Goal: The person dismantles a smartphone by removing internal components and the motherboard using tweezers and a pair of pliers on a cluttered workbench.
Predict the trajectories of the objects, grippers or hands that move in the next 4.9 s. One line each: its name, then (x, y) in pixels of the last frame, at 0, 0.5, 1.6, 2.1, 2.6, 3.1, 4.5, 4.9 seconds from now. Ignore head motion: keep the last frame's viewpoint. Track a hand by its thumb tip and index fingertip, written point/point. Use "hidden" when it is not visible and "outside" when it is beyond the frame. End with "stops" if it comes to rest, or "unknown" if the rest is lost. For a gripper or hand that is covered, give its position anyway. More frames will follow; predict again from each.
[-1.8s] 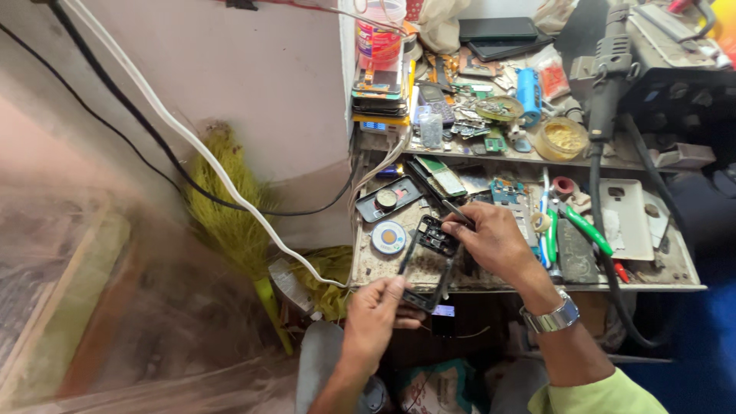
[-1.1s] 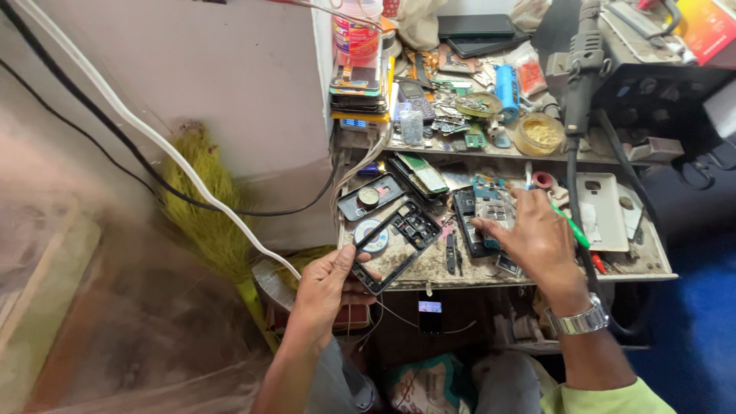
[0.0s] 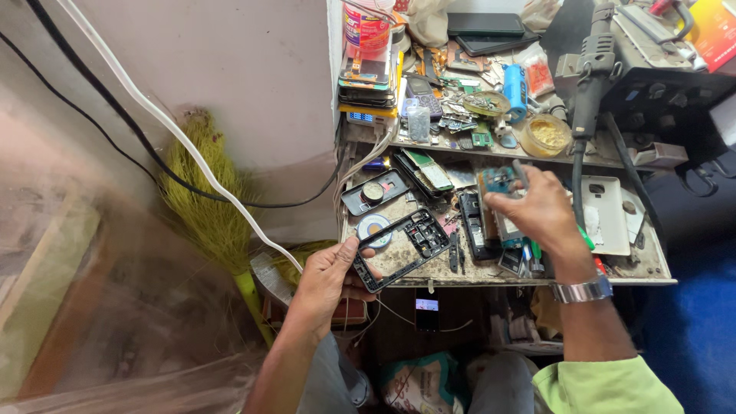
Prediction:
teal phone mid-plate: (504, 206) (508, 205) (514, 207) (506, 219) (478, 237) (450, 263) (469, 270) (416, 251)
metal tweezers: (521, 176) (521, 176) (535, 178) (542, 188) (523, 219) (492, 243) (480, 274) (466, 266)
left hand: (351, 239)/(373, 254) (351, 238)/(373, 254) (348, 238)/(372, 253) (347, 240)/(370, 256) (356, 254)/(378, 263) (370, 271)/(392, 272) (379, 285)/(397, 279) (392, 292)/(408, 286)
right hand: (487, 201)/(520, 171) (492, 196)/(516, 183) (500, 192)/(513, 172) (527, 210)/(522, 194) (508, 220)/(504, 223) (469, 248)/(466, 229) (462, 253)/(461, 246) (397, 265)/(433, 241)

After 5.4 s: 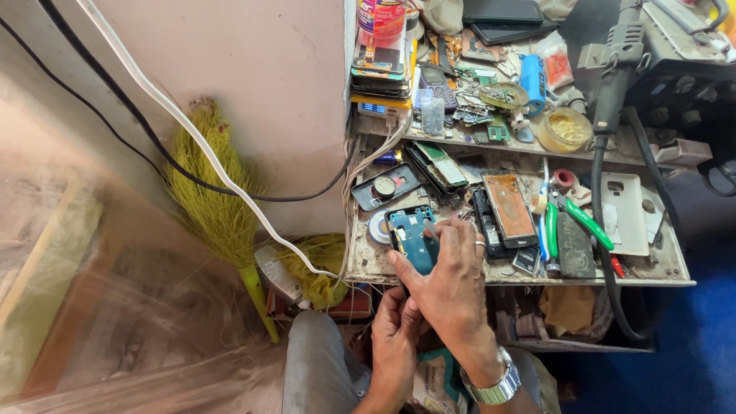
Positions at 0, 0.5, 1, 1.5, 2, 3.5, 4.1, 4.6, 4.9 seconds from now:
black phone housing frame: (408, 246) (411, 244) (410, 245) (412, 246) (425, 261) (398, 308) (409, 329) stops
teal phone mid-plate: (415, 245) (420, 247) (414, 247) (416, 246) (430, 263) (401, 311) (409, 331) stops
metal tweezers: (459, 253) (441, 243) (430, 238) (430, 235) hidden (443, 294) (440, 269) stops
left hand: (412, 299)/(420, 293) (411, 300)/(419, 296) (414, 302)/(422, 296) (415, 305)/(425, 296) (414, 310)/(428, 299) (383, 269)/(392, 271) (395, 287)/(402, 288) (399, 292)/(405, 288) (391, 289)/(400, 284)
right hand: (394, 256)/(432, 234) (400, 263)/(438, 239) (392, 262)/(434, 233) (388, 261)/(432, 237) (435, 255)/(449, 233) (422, 305)/(419, 305) (419, 283)/(411, 276) stops

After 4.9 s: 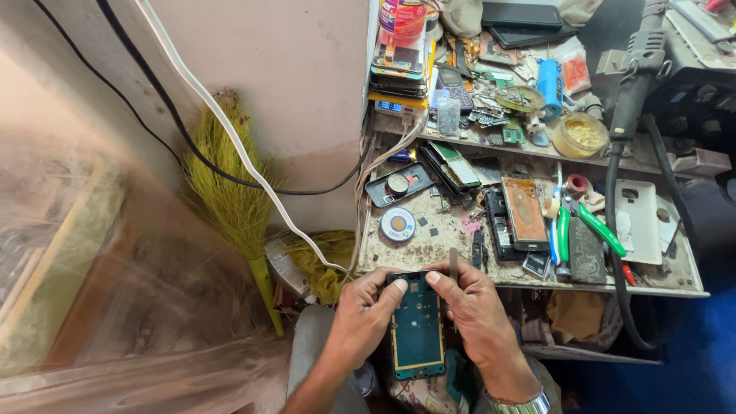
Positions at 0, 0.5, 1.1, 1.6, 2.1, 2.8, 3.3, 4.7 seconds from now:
black phone housing frame: (416, 324) (415, 320) (414, 263) (412, 253) (415, 232) (415, 239) stops
teal phone mid-plate: (417, 325) (415, 321) (414, 263) (412, 253) (415, 232) (415, 239) stops
metal tweezers: (453, 268) (451, 268) (456, 287) (462, 271) (457, 248) (460, 249) stops
left hand: (402, 285)/(411, 280) (403, 283)/(408, 277) (405, 303)/(412, 303) (396, 265)/(402, 260) (402, 244)/(406, 240) (403, 235)/(407, 223) stops
right hand: (431, 279)/(427, 274) (427, 286)/(420, 276) (435, 299)/(432, 294) (436, 288)/(429, 280) (438, 257)/(429, 250) (437, 249)/(431, 239) (435, 250)/(438, 226) (435, 249)/(438, 225)

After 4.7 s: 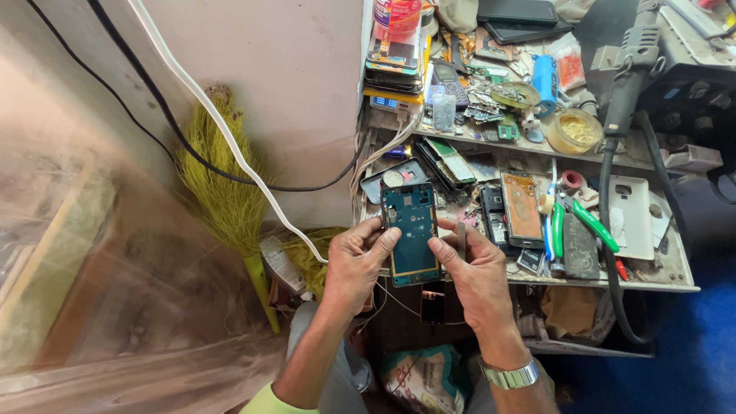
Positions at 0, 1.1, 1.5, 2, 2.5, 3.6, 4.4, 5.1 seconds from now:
black phone housing frame: (411, 235) (428, 253) (426, 256) (431, 250) (456, 238) (471, 230) (458, 243) (453, 242)
teal phone mid-plate: (411, 235) (429, 255) (427, 258) (433, 253) (456, 240) (471, 232) (458, 245) (452, 245)
metal tweezers: (462, 241) (478, 219) (481, 224) (489, 229) (527, 219) (544, 218) (525, 241) (514, 236)
left hand: (398, 231)/(404, 220) (422, 246)/(422, 226) (426, 246)/(422, 231) (428, 234)/(429, 230) (388, 233)/(391, 221) (396, 216)/(390, 212) (425, 238)/(427, 222) (419, 234)/(419, 221)
right hand: (432, 245)/(436, 220) (447, 232)/(442, 213) (451, 242)/(449, 229) (456, 247)/(456, 230) (493, 231)/(496, 214) (509, 226)/(512, 207) (485, 244)/(494, 225) (479, 243)/(479, 209)

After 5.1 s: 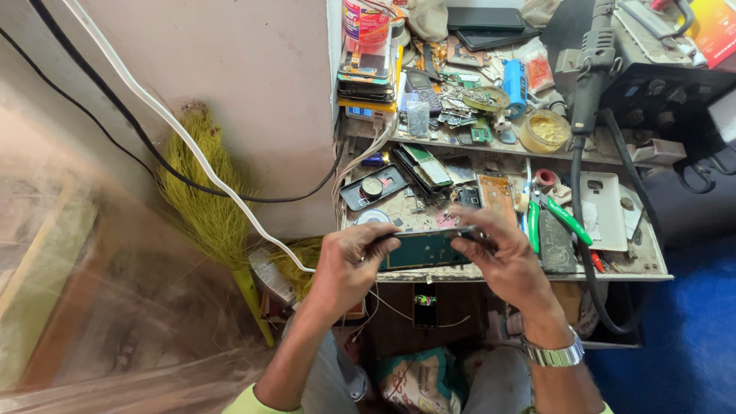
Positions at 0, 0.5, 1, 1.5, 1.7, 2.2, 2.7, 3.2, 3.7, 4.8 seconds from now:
black phone housing frame: (428, 248) (421, 223) (390, 224) (377, 236) (376, 236) (395, 226) (408, 256) (415, 249) (420, 259) (416, 248)
teal phone mid-plate: (428, 251) (421, 223) (390, 226) (392, 226) (393, 226) (395, 226) (408, 257) (415, 252) (420, 261) (416, 251)
metal tweezers: (485, 239) (469, 227) hidden hidden hidden (471, 238) (472, 238) (479, 243) (482, 252) (485, 251)
left hand: (395, 242)/(395, 230) (406, 248)/(412, 239) (394, 238)/(394, 228) (375, 239)/(380, 229) (376, 238)/(380, 229) (389, 240)/(393, 231) (394, 238)/(396, 231) (400, 250)/(400, 235) (398, 261)/(410, 240) (402, 258)/(398, 224)
right hand: (453, 248)/(451, 215) (448, 226)/(446, 217) (422, 240)/(417, 205) (419, 245)/(401, 209) (416, 243)/(406, 212) (438, 242)/(436, 226) (445, 244)/(435, 233) (444, 249)/(441, 232) (445, 255)/(442, 238) (449, 253)/(447, 236)

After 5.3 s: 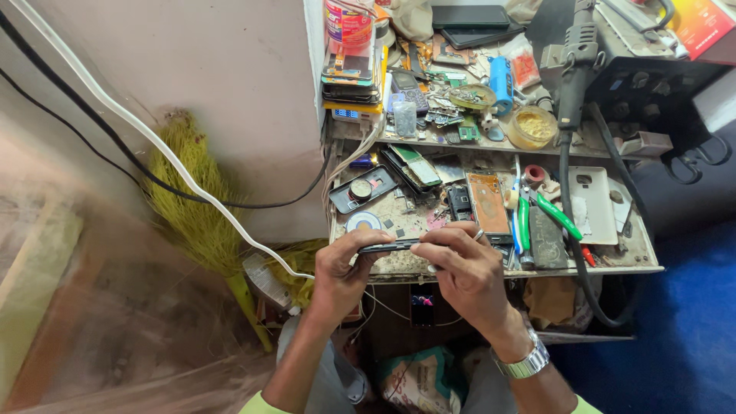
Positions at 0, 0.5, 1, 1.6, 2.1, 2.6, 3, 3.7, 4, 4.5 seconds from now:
black phone housing frame: (397, 245) (396, 249) (390, 248) (395, 246) (442, 224) (461, 220) (457, 221) (408, 230) (408, 243) (410, 244)
teal phone mid-plate: hidden hidden hidden (395, 246) (442, 224) (461, 220) (457, 221) (408, 230) (408, 243) (410, 244)
metal tweezers: hidden hidden hidden (453, 252) (496, 232) (516, 227) (512, 229) (461, 239) (458, 251) (459, 256)
left hand: (380, 250)/(386, 238) (380, 254)/(386, 239) (382, 253)/(385, 238) (406, 240)/(404, 231) (360, 209)/(392, 208) (399, 236)/(398, 195) (378, 225)/(383, 178) (412, 225)/(414, 217) (414, 230)/(417, 224) (415, 230)/(414, 226)
right hand: (436, 258)/(416, 246) (432, 258)/(410, 246) (430, 255)/(410, 239) (421, 248)/(415, 244) (466, 221)/(456, 222) (485, 217)/(475, 213) (482, 218)/(474, 217) (432, 234)/(424, 230) stops

